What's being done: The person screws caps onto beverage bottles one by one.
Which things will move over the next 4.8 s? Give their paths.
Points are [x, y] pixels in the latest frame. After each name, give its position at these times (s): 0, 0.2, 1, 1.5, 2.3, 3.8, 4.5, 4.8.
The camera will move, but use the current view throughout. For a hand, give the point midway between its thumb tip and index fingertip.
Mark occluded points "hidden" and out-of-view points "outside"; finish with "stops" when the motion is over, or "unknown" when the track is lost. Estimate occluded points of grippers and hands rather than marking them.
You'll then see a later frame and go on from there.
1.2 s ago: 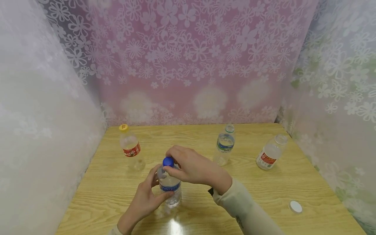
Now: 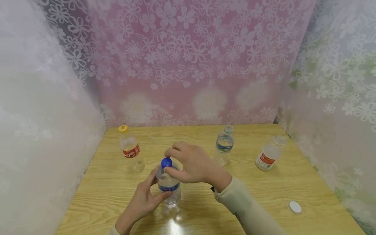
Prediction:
clear bottle with blue label: [169, 186] [169, 186] [169, 185] [170, 184] [174, 152] [176, 146] stops
blue bottle cap: [166, 163] [166, 162] [167, 161] [168, 161] [172, 133] [175, 126] stops
left hand: [172, 177] [172, 176] [171, 176] [172, 176] [176, 149] [173, 150] [189, 165] [200, 159]
right hand: [171, 163] [169, 164] [171, 164] [171, 166] [179, 138] [187, 131] [196, 134] [205, 139]

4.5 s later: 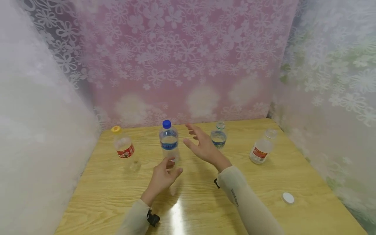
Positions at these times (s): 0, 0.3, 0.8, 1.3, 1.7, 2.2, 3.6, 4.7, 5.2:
small clear bottle with blue-green label: [218, 140] [218, 140] [218, 140] [218, 140] [218, 140] [220, 143] [220, 143] [206, 152] [199, 163]
left hand: [183, 163] [194, 156] [207, 147] [217, 143] [220, 142] [223, 143] [222, 143] [209, 152] [202, 162]
right hand: [189, 132] [197, 136] [212, 139] [223, 140] [226, 140] [229, 141] [229, 137] [214, 144] [206, 155]

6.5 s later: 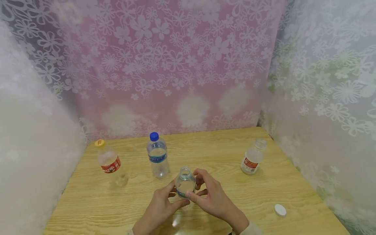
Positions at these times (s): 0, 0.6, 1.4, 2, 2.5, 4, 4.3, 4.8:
teal bottle cap: [240, 217] [240, 217] [240, 217] [240, 217] [240, 221] [205, 171] [196, 167] [191, 168]
right hand: [192, 183] [195, 181] [217, 197] [233, 218] [239, 222] [206, 171] [197, 168] [191, 169]

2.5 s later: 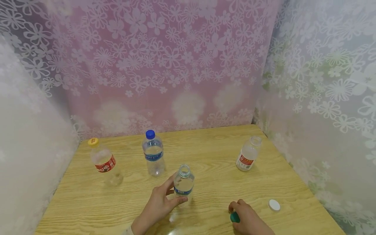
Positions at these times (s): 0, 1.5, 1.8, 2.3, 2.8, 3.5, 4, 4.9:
teal bottle cap: [235, 217] [203, 169] [194, 165] [189, 167] [186, 167] stops
right hand: [234, 218] [203, 169] [194, 166] [189, 167] [186, 168] [185, 171] [183, 167] [187, 169]

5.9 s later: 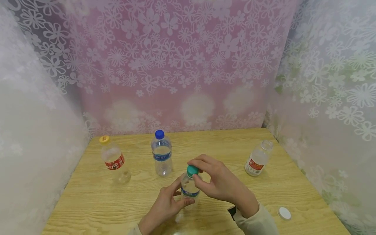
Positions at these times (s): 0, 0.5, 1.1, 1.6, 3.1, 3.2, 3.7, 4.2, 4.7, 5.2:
small clear bottle with blue-green label: [190, 189] [190, 189] [190, 189] [190, 187] [195, 174] [197, 172] [201, 160] [203, 155] stops
teal bottle cap: [193, 170] [193, 169] [193, 169] [192, 169] [197, 155] [199, 152] [204, 141] [205, 137] stops
left hand: [197, 185] [197, 185] [197, 185] [197, 184] [201, 171] [203, 168] [207, 157] [208, 152] [206, 150] [200, 161]
right hand: [193, 170] [194, 172] [192, 171] [193, 172] [202, 162] [204, 159] [209, 148] [210, 142] [210, 141] [214, 141]

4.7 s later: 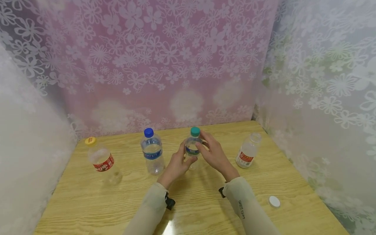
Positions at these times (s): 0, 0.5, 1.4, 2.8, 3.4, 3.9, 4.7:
left hand: [196, 146] [191, 157] [229, 167] [248, 155] [249, 155] [247, 153] [251, 154]
right hand: [200, 136] [203, 137] [241, 137] [263, 138] [261, 141] [259, 142] [259, 147]

